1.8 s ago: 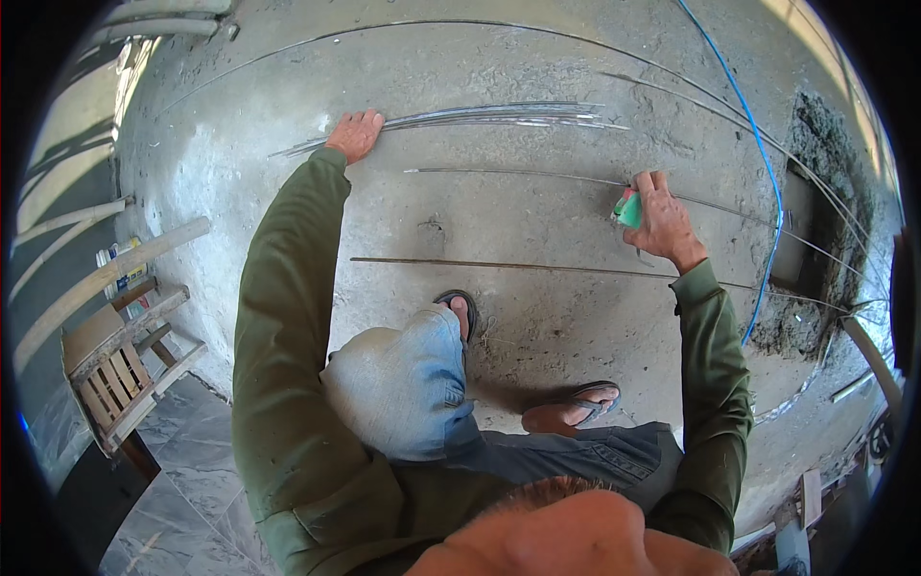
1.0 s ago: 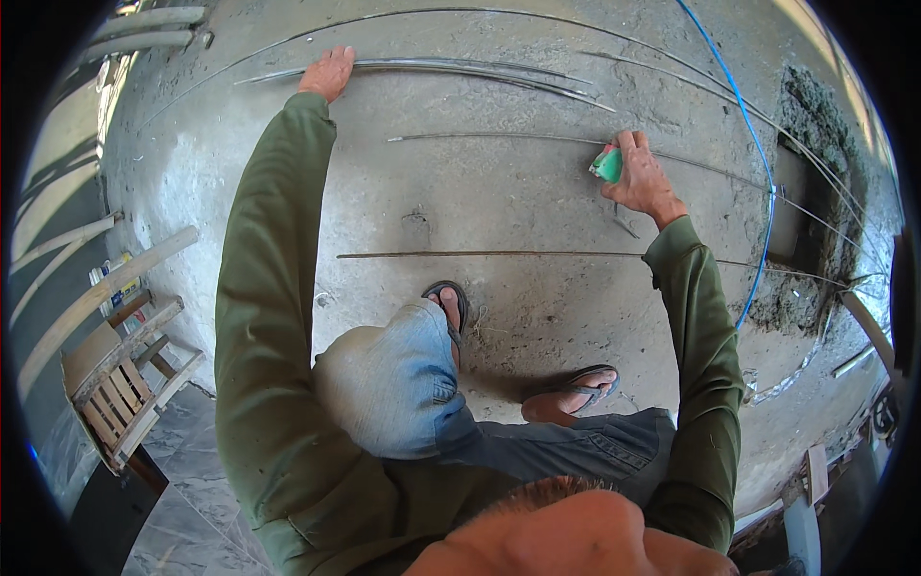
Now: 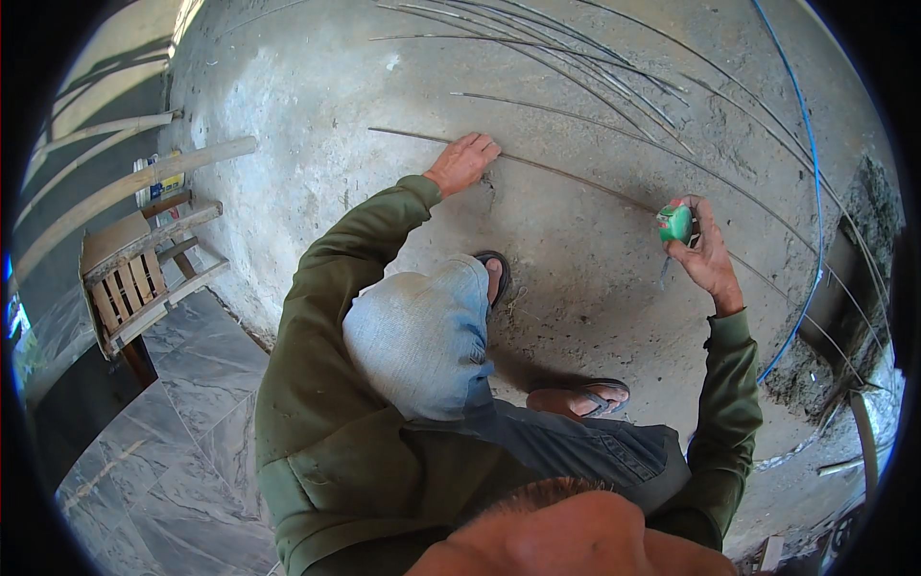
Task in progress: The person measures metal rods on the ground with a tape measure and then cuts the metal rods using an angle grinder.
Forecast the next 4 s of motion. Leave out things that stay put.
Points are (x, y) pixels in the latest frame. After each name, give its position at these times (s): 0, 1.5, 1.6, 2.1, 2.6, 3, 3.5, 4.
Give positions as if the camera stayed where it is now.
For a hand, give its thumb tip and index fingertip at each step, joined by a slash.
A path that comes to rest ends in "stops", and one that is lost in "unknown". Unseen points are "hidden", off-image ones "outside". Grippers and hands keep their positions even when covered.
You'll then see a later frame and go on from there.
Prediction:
long rusty metal rod: (626, 199) (628, 153) stops
green tape measure: (675, 223) (592, 246) (605, 239) (686, 281) (635, 213) (593, 180) (590, 171) (591, 172)
left hand: (483, 164)/(494, 152) (583, 228)/(580, 230) (578, 204)/(574, 208) (345, 100)/(357, 110) (429, 134)/(432, 129) (449, 145)/(448, 136) (452, 147)/(452, 140) (453, 149)/(454, 143)
right hand: (671, 242)/(678, 207) (573, 269)/(589, 228) (587, 258)/(606, 229) (687, 285)/(684, 263) (628, 224)/(630, 205) (584, 190)/(593, 173) (578, 182)/(587, 163) (580, 182)/(591, 165)

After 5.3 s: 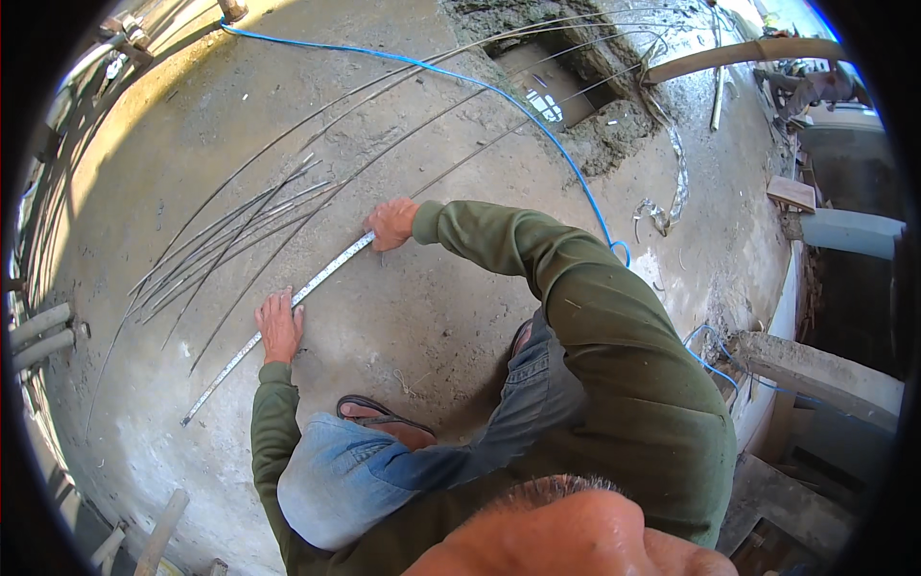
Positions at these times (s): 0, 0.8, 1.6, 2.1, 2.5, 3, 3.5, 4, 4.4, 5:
green tape measure: (376, 235) (465, 169) (467, 163) (442, 190) (443, 190) (441, 191) (464, 183) (466, 181) (461, 187) (450, 189)
left hand: (300, 310)/(290, 288) (308, 293)/(301, 284) (300, 294)/(295, 294) (242, 374)/(239, 372) (231, 409)/(228, 405) (294, 338)/(282, 320) (299, 335)/(289, 337) (256, 366)/(247, 365) (227, 405)/(221, 403) (287, 341)/(280, 332)
right hand: (380, 243)/(376, 230) (466, 178)/(457, 166) (469, 170)/(459, 158) (441, 199)/(431, 190) (446, 198)/(435, 189) (443, 200)/(434, 190) (465, 191)/(456, 179) (467, 188)/(456, 177) (461, 191)/(450, 184) (452, 198)/(442, 186)

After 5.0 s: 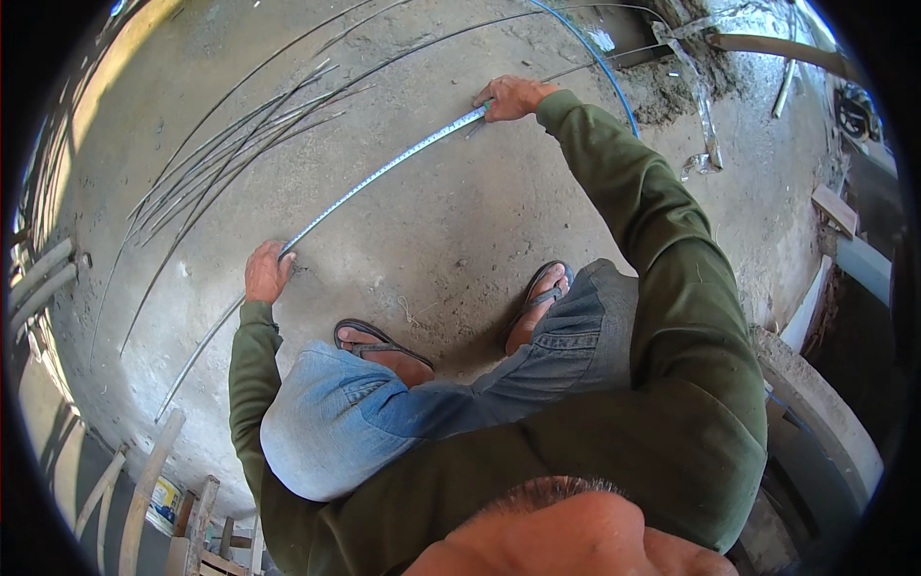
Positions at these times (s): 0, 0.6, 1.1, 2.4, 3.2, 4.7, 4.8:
green tape measure: (489, 107) (512, 105) (520, 104) (526, 93) (527, 89) (525, 95) (527, 98)
left hand: (291, 255)/(284, 245) (281, 256)/(277, 255) (247, 292)/(245, 290) (453, 119)/(446, 110) (463, 122)/(453, 117) (444, 135)/(443, 123) (446, 136)/(442, 126)
right hand: (490, 117)/(481, 102) (509, 113)/(500, 98) (521, 111)/(510, 100) (527, 99)/(520, 82) (528, 97)/(525, 78) (518, 104)/(514, 75) (518, 105)/(515, 76)

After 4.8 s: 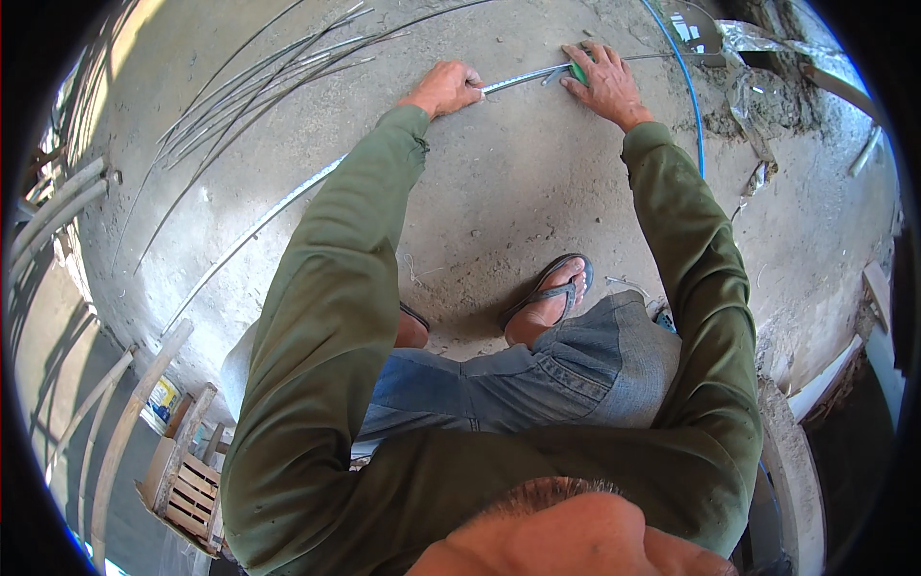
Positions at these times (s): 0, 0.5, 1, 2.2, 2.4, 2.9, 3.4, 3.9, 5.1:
green tape measure: (577, 71) (569, 74) (549, 78) (569, 70) (576, 69) (566, 66) (568, 66) stops
left hand: (479, 96)/(478, 85) (482, 95)/(476, 88) (483, 94)/(478, 88) (487, 33)/(487, 29) (485, 42)/(483, 37) (510, 90)/(505, 89) (516, 90)/(508, 95) (518, 88)/(510, 93) (519, 83)/(516, 99)
right hand: (567, 76)/(568, 44) (558, 79)/(565, 40) (544, 86)/(541, 59) (565, 74)/(555, 49) stops

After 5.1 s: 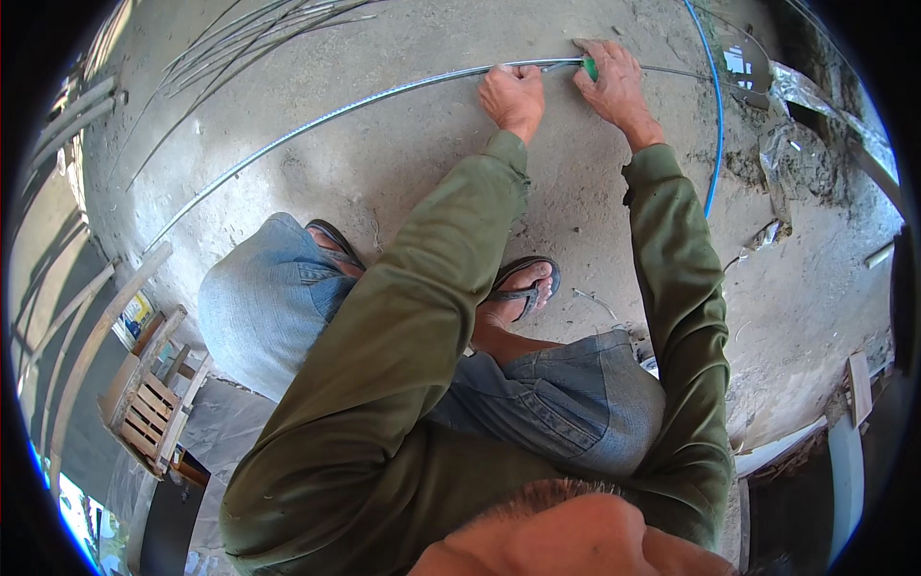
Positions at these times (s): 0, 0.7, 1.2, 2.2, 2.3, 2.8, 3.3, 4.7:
left hand: (529, 68)/(522, 84) (533, 80)/(524, 92) (531, 112)/(523, 118) (526, 67)/(520, 80) (529, 68)/(523, 83) (527, 68)/(520, 80) (533, 105)/(527, 118) (451, 67)/(453, 58)

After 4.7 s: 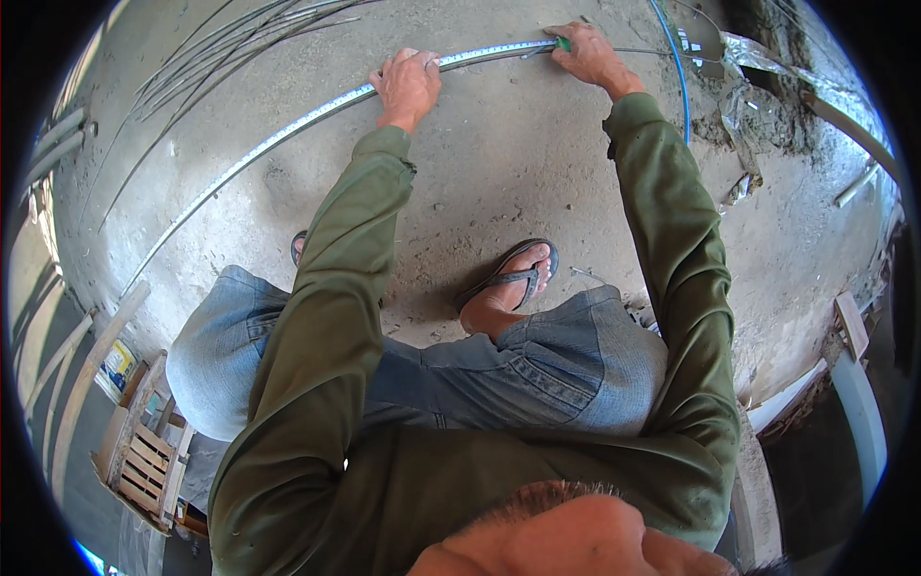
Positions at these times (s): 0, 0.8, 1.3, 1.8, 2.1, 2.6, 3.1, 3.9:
green tape measure: (563, 45) (477, 195) (443, 201) (514, 199) (584, 246) (565, 317) hidden hidden
teal angle grinder: hidden hidden hidden (645, 347) (645, 347) (645, 347) (637, 341) (606, 192)
left hand: (436, 65)/(436, 57) (368, 195)/(376, 179) (374, 204)/(376, 194) (372, 131)/(369, 92) (383, 119)/(383, 89) (406, 101)/(411, 74) (415, 98)/(420, 72) (626, 179)/(625, 158)
right hand: (558, 47)/(552, 27) (442, 181)/(456, 183) (444, 232)/(449, 207) (501, 217)/(520, 181) (553, 248)/(593, 223) (558, 310)/(600, 315) (596, 335)/(611, 342) (588, 225)/(614, 203)

